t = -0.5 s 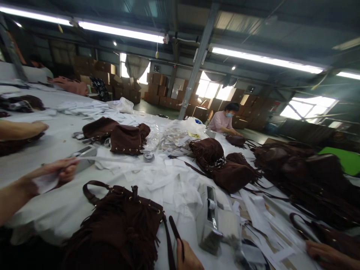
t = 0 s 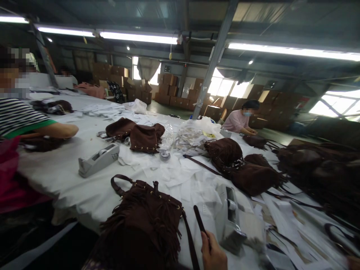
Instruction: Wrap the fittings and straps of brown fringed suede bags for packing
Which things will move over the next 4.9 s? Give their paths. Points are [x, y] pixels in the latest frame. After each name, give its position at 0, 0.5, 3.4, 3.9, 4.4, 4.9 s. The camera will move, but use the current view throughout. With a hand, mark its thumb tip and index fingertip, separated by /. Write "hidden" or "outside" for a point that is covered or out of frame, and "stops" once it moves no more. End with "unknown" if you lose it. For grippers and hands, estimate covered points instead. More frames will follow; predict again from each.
long brown shoulder strap: [201, 225] [137, 238] outside [99, 191] [96, 188] [86, 137]
translucent white strap sleeve: hidden [75, 241] hidden [56, 174] [17, 199] outside
right hand: [201, 231]/[199, 230] [117, 252]/[123, 243] outside [108, 200]/[123, 219] [96, 189]/[117, 202] [96, 145]/[113, 165]

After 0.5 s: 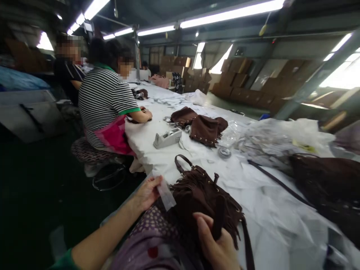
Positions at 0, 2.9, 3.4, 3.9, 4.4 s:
long brown shoulder strap: [218, 219] [183, 226] [203, 166] [202, 163] [209, 121]
translucent white strap sleeve: [165, 191] hidden [176, 143] [158, 151] [149, 134]
right hand: [203, 219]/[201, 215] [183, 224]/[182, 247] [213, 176]/[220, 198] [206, 164]/[218, 181] [219, 129]/[220, 150]

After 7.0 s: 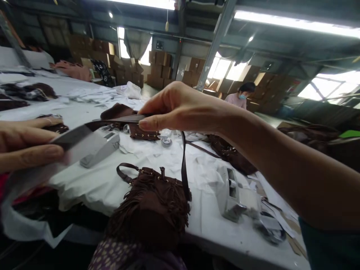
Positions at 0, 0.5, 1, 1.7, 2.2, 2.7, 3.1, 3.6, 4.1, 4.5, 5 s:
long brown shoulder strap: [121, 120] [137, 157] [138, 170] [128, 181] [143, 189] [160, 157] [174, 151] [179, 154] [165, 164] [162, 185] [149, 189]
translucent white strap sleeve: hidden [76, 207] [83, 208] [62, 202] [85, 237] [103, 180] [135, 160] [140, 156] [116, 176] [111, 192] [99, 214]
right hand: [140, 128]/[141, 133] [156, 152]/[157, 154] [153, 169]/[153, 175] unknown

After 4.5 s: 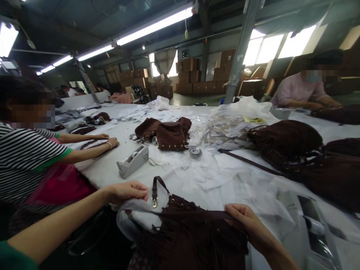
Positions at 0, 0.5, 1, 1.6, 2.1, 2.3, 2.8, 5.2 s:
long brown shoulder strap: [183, 214] [168, 216] [186, 226] [205, 220] [221, 222] [223, 230] [217, 225] [90, 247]
translucent white strap sleeve: [128, 214] [117, 236] [149, 229] [152, 225] [166, 210] [166, 222] [171, 225] [90, 247]
left hand: [150, 189]/[144, 198] [130, 218]/[129, 225] [178, 218]/[168, 223] [196, 217]/[186, 223] [214, 215]/[201, 221] [229, 227]/[211, 234] [222, 233]/[219, 225] [32, 242]/[31, 246]
right hand: [224, 202]/[232, 220] [216, 208]/[224, 224] [195, 221]/[205, 235] [221, 210]/[208, 211] [223, 230]/[219, 226] [220, 234]/[215, 228] [227, 216]/[222, 222] unknown

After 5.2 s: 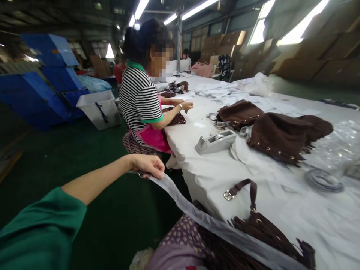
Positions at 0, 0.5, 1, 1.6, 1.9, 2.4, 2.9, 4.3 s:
long brown shoulder strap: [205, 221] [267, 239] [250, 259] outside outside outside outside outside
translucent white strap sleeve: [205, 221] [267, 239] [250, 265] outside outside outside outside outside
left hand: [165, 179]/[159, 178] [187, 200]/[182, 197] [233, 247]/[225, 237] [238, 254]/[221, 246] outside [267, 241]/[244, 239] [277, 208]/[266, 230] outside

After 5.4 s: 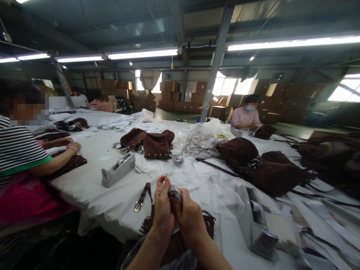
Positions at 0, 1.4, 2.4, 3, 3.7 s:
long brown shoulder strap: [175, 195] [200, 162] [146, 155] [136, 162] [136, 174]
translucent white strap sleeve: [175, 194] [200, 162] [146, 155] [137, 163] [136, 176]
left hand: [168, 178]/[166, 179] [212, 151]/[206, 153] [137, 139]/[141, 144] [131, 148]/[130, 151] [135, 155]/[138, 157]
right hand: [172, 195]/[175, 195] [195, 170]/[200, 162] [148, 163]/[152, 164] [133, 168]/[137, 169] [141, 171]/[144, 171]

